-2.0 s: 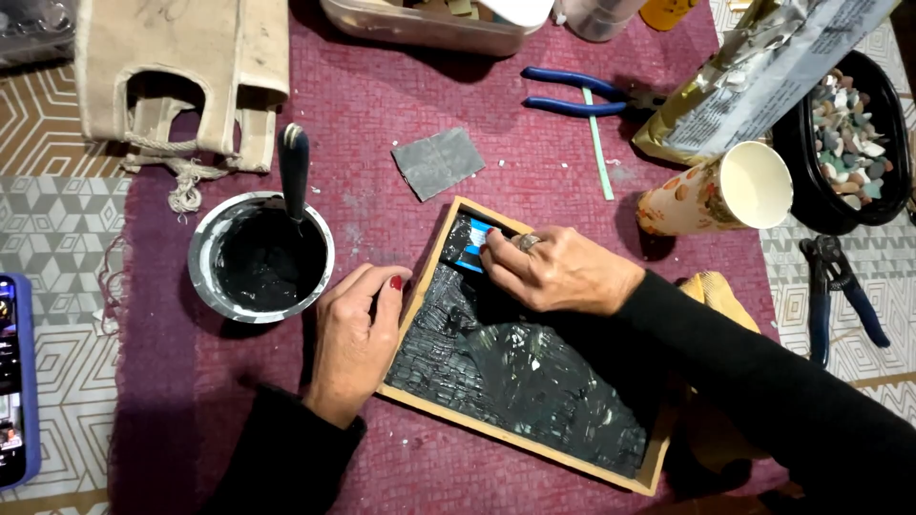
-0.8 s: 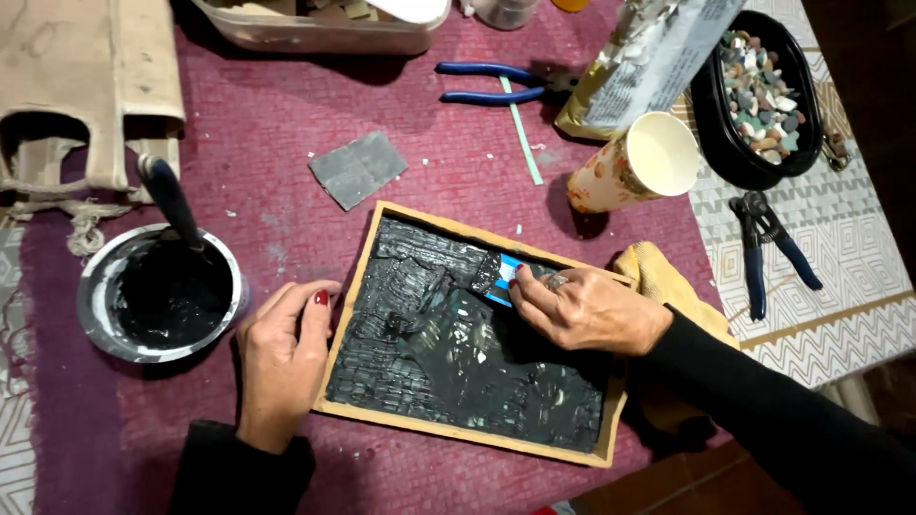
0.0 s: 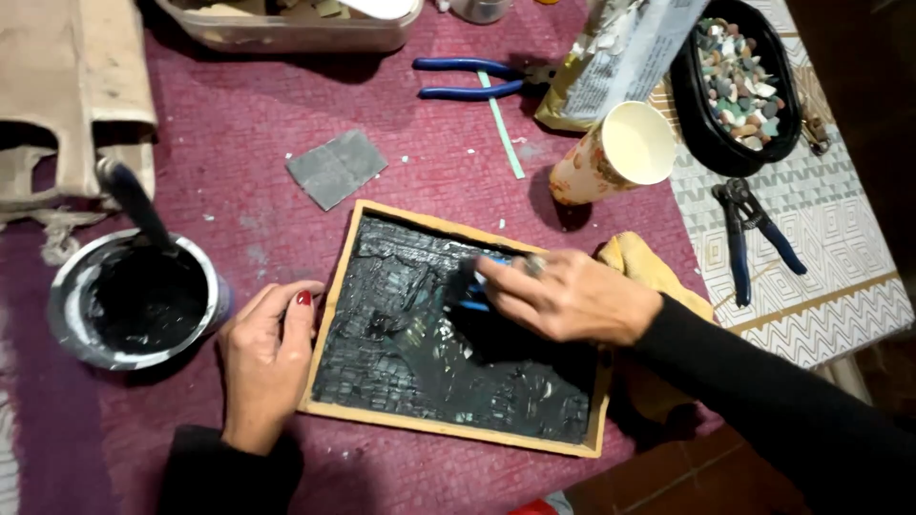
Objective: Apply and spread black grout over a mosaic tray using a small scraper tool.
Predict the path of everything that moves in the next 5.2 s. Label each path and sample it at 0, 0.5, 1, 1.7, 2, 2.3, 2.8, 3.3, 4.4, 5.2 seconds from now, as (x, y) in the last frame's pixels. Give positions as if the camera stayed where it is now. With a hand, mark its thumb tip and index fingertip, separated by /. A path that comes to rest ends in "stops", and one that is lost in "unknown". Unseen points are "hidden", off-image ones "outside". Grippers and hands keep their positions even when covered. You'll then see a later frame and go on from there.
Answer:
small blue plastic scraper card: (474, 283) (386, 257) (392, 256) (472, 285) (465, 295) (374, 267) (402, 264) (460, 292) (509, 292) (374, 282)
right hand: (519, 297)/(498, 281) (398, 266)/(395, 265) (408, 264)/(407, 263) (503, 294)/(485, 293) (509, 304)/(489, 298) (408, 276)/(391, 270) (426, 280)/(413, 275) (488, 306)/(473, 302) (544, 309)/(525, 292) (403, 286)/(389, 280)

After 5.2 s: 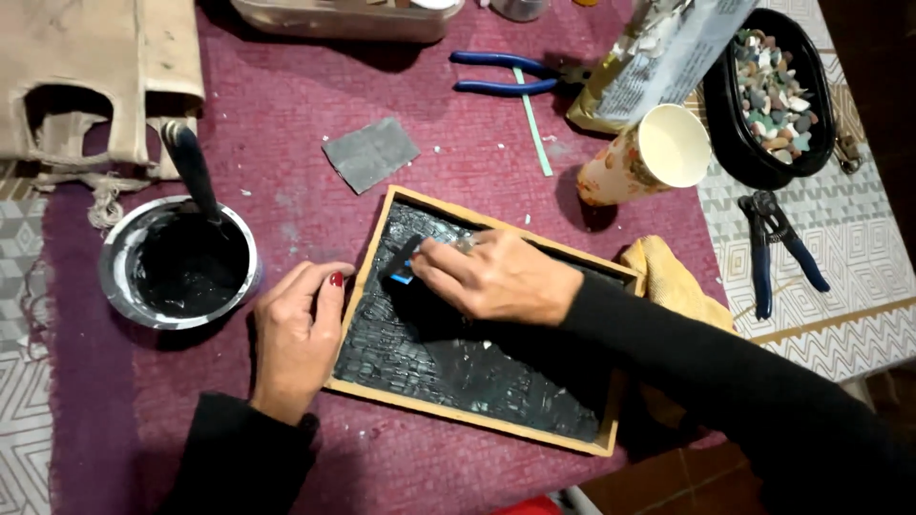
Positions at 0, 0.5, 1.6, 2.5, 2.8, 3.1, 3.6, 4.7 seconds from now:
small blue plastic scraper card: (405, 262) (457, 290) (386, 294) (535, 360) (489, 339) (398, 324) (491, 378) (520, 281)
left hand: (334, 279)/(355, 273) (335, 276)/(355, 273) (334, 280)/(355, 277) (335, 284)/(347, 274) (336, 277)/(358, 275) (330, 279)/(351, 276) (334, 284)/(347, 274) (515, 462)/(528, 437)
right hand: (433, 267)/(419, 261) (481, 302)/(469, 296) (417, 298)/(396, 292) (580, 389)/(543, 364) (538, 353)/(504, 340) (427, 338)/(408, 329) (536, 399)/(505, 380) (551, 291)/(538, 280)

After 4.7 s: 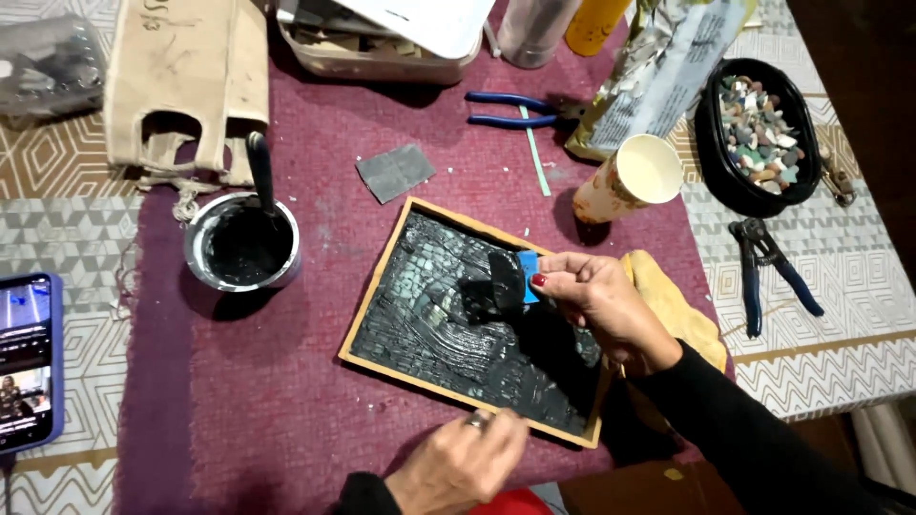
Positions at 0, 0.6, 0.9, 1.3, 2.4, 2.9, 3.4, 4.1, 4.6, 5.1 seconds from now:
small blue plastic scraper card: (515, 278) (533, 254) (526, 246) (521, 268) (518, 287) (546, 322) (532, 323) (379, 322) (373, 315) (392, 330)
wooden mosaic tray: (482, 320) (482, 320) (483, 320) (486, 321) (443, 304) (448, 300) (458, 318) stops
left hand: (506, 436)/(518, 414) (455, 415)/(465, 413) (466, 442)/(435, 391) (485, 432)/(454, 382) (377, 358)/(349, 301) (356, 327)/(358, 278) (375, 293)/(398, 258) (359, 285)/(373, 243) (350, 266)/(376, 239) (354, 269)/(380, 242)
right hand: (542, 285)/(531, 277) (562, 255)/(550, 245) (550, 246)/(537, 237) (547, 264)/(544, 260) (540, 296)/(531, 285) (573, 340)/(571, 327) (557, 342)/(550, 315) (397, 344)/(398, 338) (393, 327)/(399, 326) (414, 348)/(403, 344)

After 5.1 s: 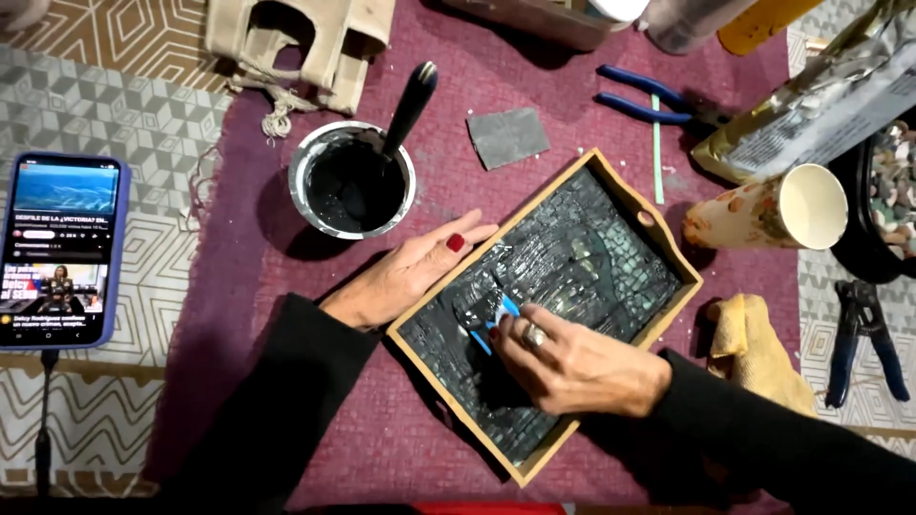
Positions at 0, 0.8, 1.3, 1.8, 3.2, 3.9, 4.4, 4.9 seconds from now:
small blue plastic scraper card: (491, 319) (512, 271) (468, 332) (437, 322) (444, 327) (433, 326) (436, 330) (443, 320)
right hand: (516, 347)/(498, 336) (530, 310)/(522, 277) (498, 364)/(475, 333) (470, 345)/(448, 336) (487, 355)/(458, 346) (467, 352)/(449, 345) (477, 351)/(451, 345) (478, 346)/(452, 335)

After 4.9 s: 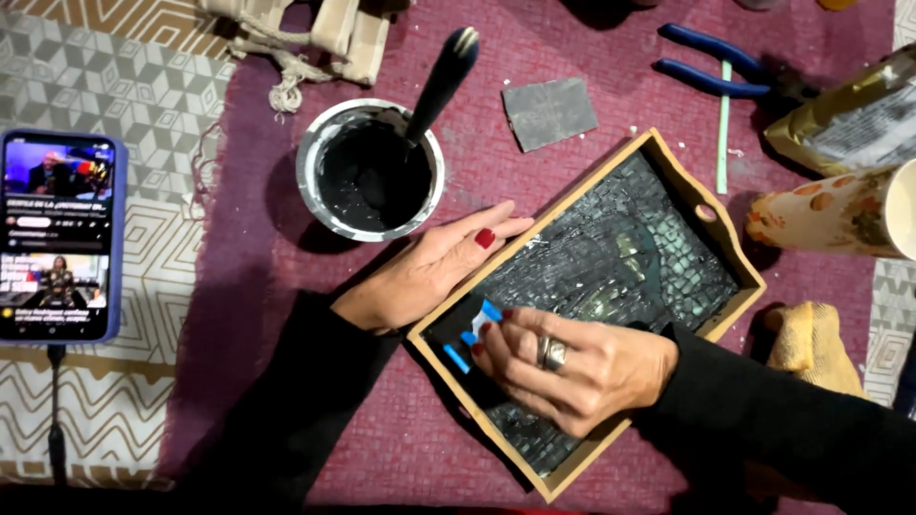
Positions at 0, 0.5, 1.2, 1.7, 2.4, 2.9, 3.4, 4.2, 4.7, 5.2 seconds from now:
small blue plastic scraper card: (468, 332) (454, 334) (472, 345) (592, 306) (711, 191) (677, 236) (740, 381) (519, 266) (511, 263) (509, 275)
wooden mosaic tray: (585, 310) (585, 310) (585, 310) (585, 310) (557, 298) (556, 314) (584, 360) (595, 368) stops
left hand: (486, 242)/(509, 206) (483, 244)/(508, 208) (484, 244)/(508, 206) (480, 293)/(488, 212) (476, 431)/(450, 409) (457, 406)/(453, 388) (444, 336)/(451, 337) (433, 305)/(438, 324) stops
right hand: (507, 363)/(477, 350) (491, 361)/(466, 352) (519, 383)/(486, 368) (644, 351)/(620, 314) (745, 216)/(743, 201) (721, 255)/(718, 251) (776, 406)/(771, 409) (529, 304)/(517, 280) (522, 297)/(508, 266) (530, 316)/(502, 286)

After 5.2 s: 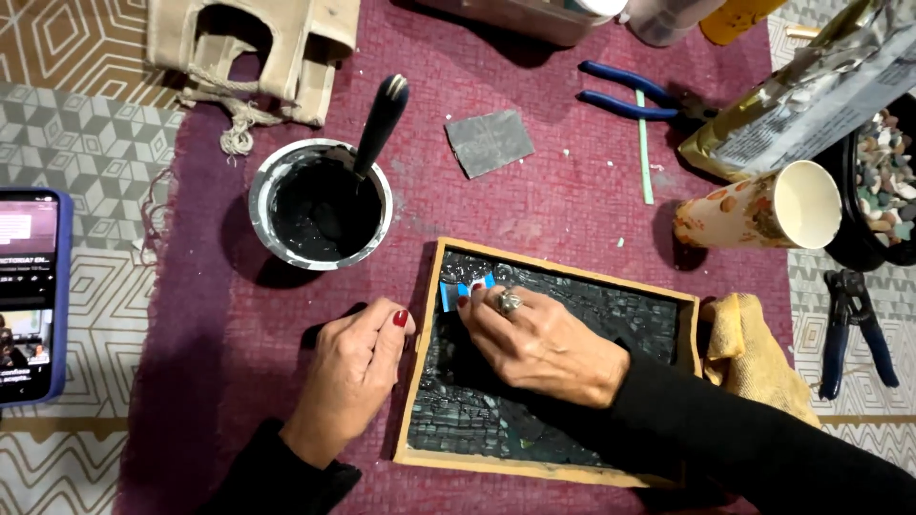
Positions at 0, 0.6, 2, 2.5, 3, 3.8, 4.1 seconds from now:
small blue plastic scraper card: (467, 288) (473, 313) (521, 288) (481, 279) (466, 275) (470, 274) (471, 281)
right hand: (489, 324)/(461, 298) (492, 342)/(474, 328) (533, 316)/(516, 298) (489, 311)/(470, 289) (472, 312)/(455, 287) (481, 307)/(463, 287) (481, 311)/(466, 296)

